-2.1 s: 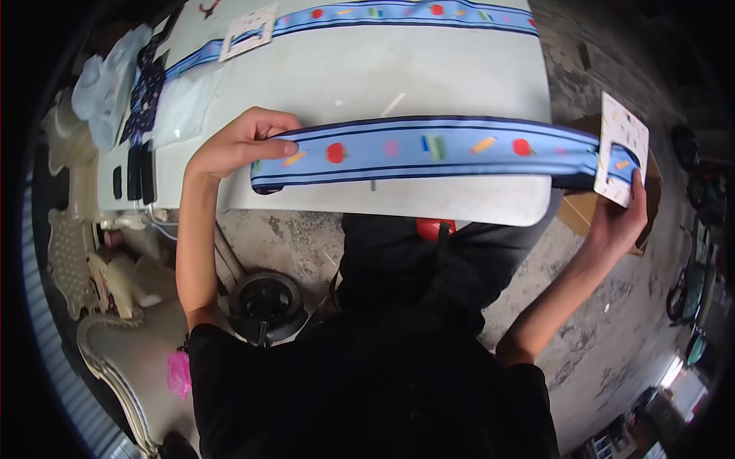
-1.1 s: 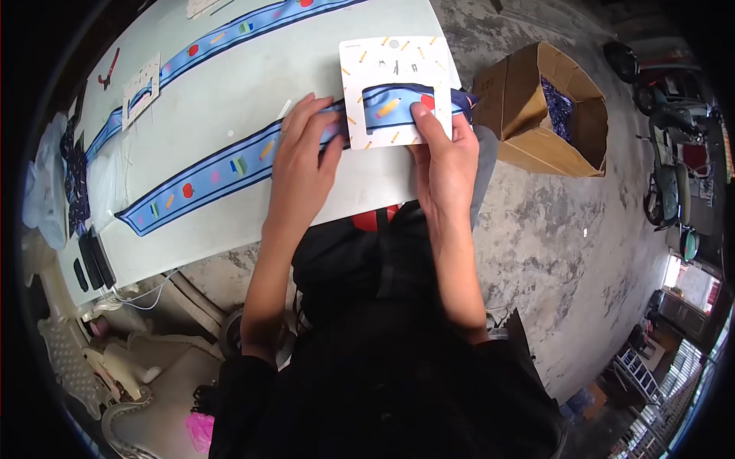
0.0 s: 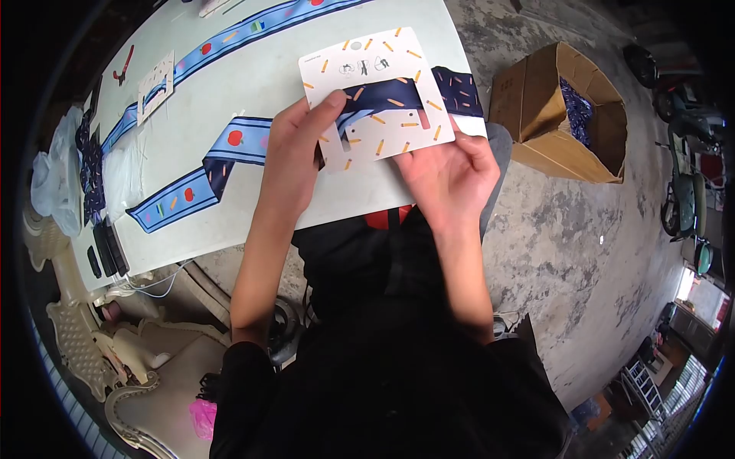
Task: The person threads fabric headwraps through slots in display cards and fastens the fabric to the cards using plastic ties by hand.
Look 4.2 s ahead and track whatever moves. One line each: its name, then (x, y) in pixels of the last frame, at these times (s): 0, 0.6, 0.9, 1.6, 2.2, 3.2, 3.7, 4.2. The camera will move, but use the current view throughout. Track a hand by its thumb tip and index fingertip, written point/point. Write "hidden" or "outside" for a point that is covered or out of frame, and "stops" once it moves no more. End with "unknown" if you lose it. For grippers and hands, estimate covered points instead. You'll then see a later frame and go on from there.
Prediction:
blue patterned fabric headwrap: (373, 99) (407, 135) (413, 152) (403, 148) (367, 136) (401, 178) (405, 175) (401, 181)
pencil-print display card with gray back: (376, 94) (413, 117) (399, 117) (391, 136) (370, 125) (404, 175) (395, 172) (392, 171)
left hand: (336, 90)/(355, 92) (366, 104)/(386, 125) (379, 148)/(387, 136) (389, 146)/(385, 127) (346, 114)/(352, 110) (379, 161)/(391, 143) (389, 152)/(398, 135) (386, 153)/(403, 139)
right hand: (467, 138)/(429, 86) (487, 119)/(479, 112) (480, 112)/(465, 106) (460, 130)/(453, 130) (441, 148)/(437, 134) (439, 143)/(439, 139) (434, 148)/(431, 123) (427, 141)/(428, 153)

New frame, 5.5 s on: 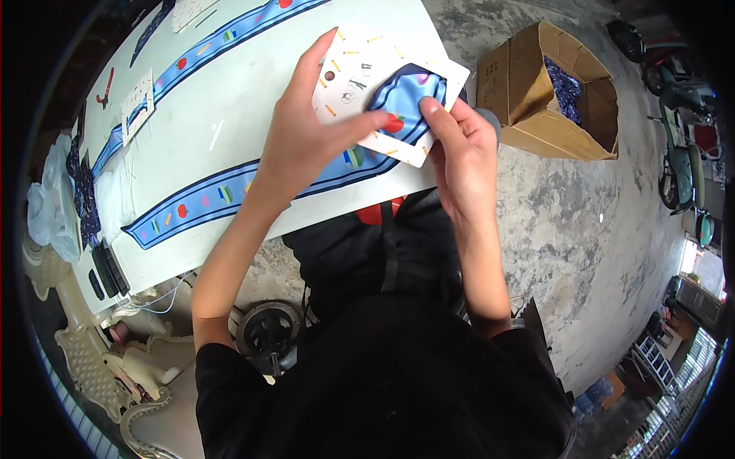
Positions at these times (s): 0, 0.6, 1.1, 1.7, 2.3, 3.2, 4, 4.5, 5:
blue patterned fabric headwrap: (405, 101) (342, 53) (260, 17) (268, 3) hidden hidden hidden outside hidden
pencil-print display card with gray back: (385, 90) (333, 48) hidden hidden hidden hidden hidden hidden hidden
left hand: (381, 114)/(343, 36) (276, 2)/outside unknown
right hand: (428, 100)/(408, 95) (448, 49)/outside unknown

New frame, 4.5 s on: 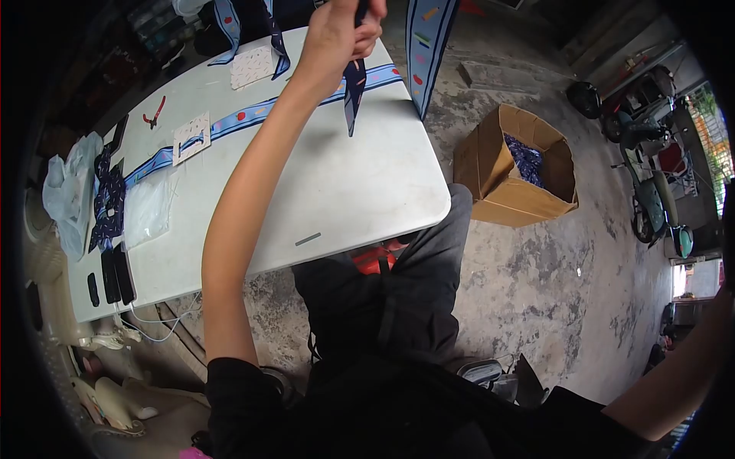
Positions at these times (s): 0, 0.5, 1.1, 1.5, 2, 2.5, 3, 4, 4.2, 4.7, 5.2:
blue patterned fabric headwrap: (355, 75) (334, 21) (360, 39) (316, 142) (310, 144) (317, 160) (327, 171) (353, 178) (359, 146) (316, 137) (231, 162)
pencil-print display card with gray back: hidden hidden hidden (300, 44) (299, 128) (308, 144) (322, 155) (346, 158) (371, 122) (324, 113) (281, 149)
left hand: outside/(369, 18) (328, 28)/(343, 66) outside (287, 72)/(326, 59) (273, 144)/(291, 137) (307, 172)/(309, 150) (318, 176)/(320, 157) (323, 205)/(327, 191) (251, 214)/(253, 204) (145, 200)/(145, 171) (290, 182)/(289, 161)

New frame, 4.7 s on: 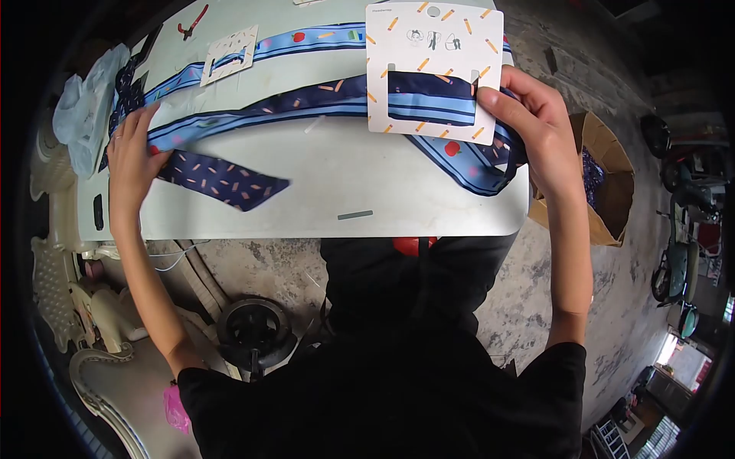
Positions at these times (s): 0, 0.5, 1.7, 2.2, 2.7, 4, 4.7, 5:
blue patterned fabric headwrap: (408, 98) (271, 108) (271, 126) (278, 123) (273, 124) (389, 88) (385, 88) (381, 85)
pencil-print display card with gray back: (433, 70) (354, 105) (329, 126) (338, 129) (337, 123) (335, 99) (335, 97) (329, 98)
thin clear plastic tie: hidden hidden hidden (182, 119) (189, 90) (450, 60) (429, 72) (358, 97)
left hand: (152, 134)/(155, 100) (359, 160)/(360, 120) (334, 160)/(329, 149) (340, 164)/(335, 154) (342, 161)/(337, 152) (338, 133)/(334, 113) (337, 130)/(334, 112) (331, 129)/(334, 112)
right hand: (484, 93)/(469, 91) (370, 170)/(380, 145) (184, 122)/(191, 112) (192, 114)/(201, 109) (203, 93)/(210, 91) (451, 68)/(445, 72) (441, 91)/(430, 99) (383, 107)/(379, 127)

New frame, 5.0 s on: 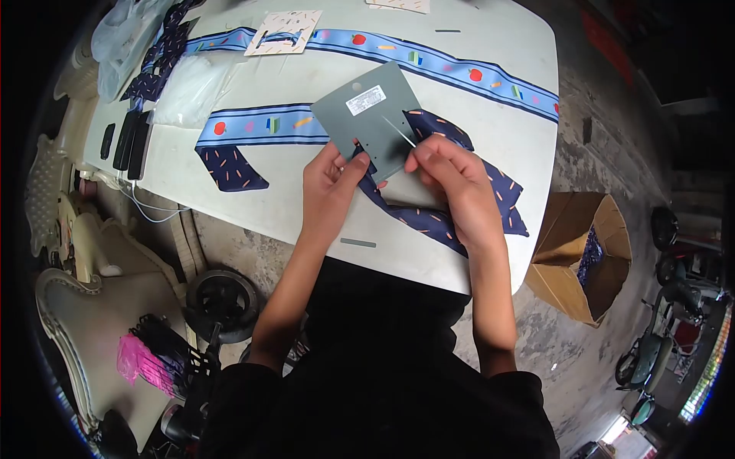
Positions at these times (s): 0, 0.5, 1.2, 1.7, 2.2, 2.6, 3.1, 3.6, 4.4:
blue patterned fabric headwrap: (427, 125) (420, 121) (424, 120) (425, 119) (391, 204) (372, 187) (377, 195) (378, 198) (375, 190)
pencil-print display card with gray back: (371, 120) (365, 117) (367, 112) (366, 110) (364, 108) (358, 109) (354, 121) (360, 135) (358, 135)
thin clear plastic tie: (402, 134) (385, 153) (382, 153) (382, 157) (375, 155) (373, 160) (389, 169) (391, 163) (381, 159)
left hand: (363, 154)/(371, 136) (360, 150)/(366, 129) (363, 154)/(358, 131) (367, 154)/(360, 132) (365, 156)/(359, 132) (359, 151)/(355, 131) (354, 155)/(352, 133) (354, 154)/(350, 134) (361, 159)/(343, 132)
right hand: (423, 153)/(412, 172) (410, 170)/(400, 183) (402, 165)/(390, 182) (401, 166)/(387, 183) (387, 168)/(375, 182) (389, 183)/(375, 194) (406, 195)/(408, 189) (408, 189)/(412, 183) (405, 176)/(401, 180)

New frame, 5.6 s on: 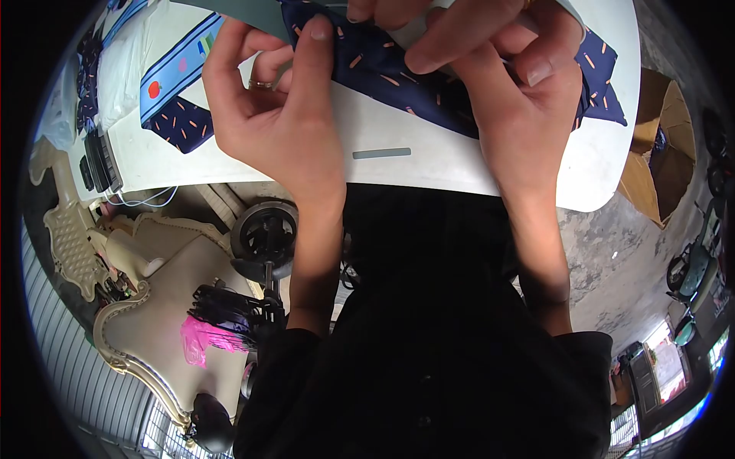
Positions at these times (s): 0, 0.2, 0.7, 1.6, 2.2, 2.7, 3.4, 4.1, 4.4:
blue patterned fabric headwrap: (373, 67) (373, 68) (369, 78) (364, 81) (376, 73) (382, 71) (377, 71) stops
pencil-print display card with gray back: (255, 11) (255, 13) (253, 19) (271, 14) outside outside outside (280, 1) (283, 2)
thin clear plastic tie: (335, 6) (335, 6) (342, 13) (352, 24) (362, 24) (371, 26) hidden hidden hidden
left hand: (312, 29)/(244, 15) (312, 29)/(245, 15) (314, 30)/(239, 48) (324, 35)/(258, 59) (343, 36)/(285, 53) (342, 37)/(290, 53) (343, 34)/(299, 60) (336, 31)/(290, 62) (337, 31)/(291, 62)
right hand: (432, 33)/(431, 34) (428, 36)/(426, 38) (396, 38)/(390, 44) (389, 51)/(372, 61) (416, 68)/(398, 78) (424, 87)/(410, 90) (414, 89)/(414, 93) (417, 88)/(404, 91) (417, 92)/(404, 95)

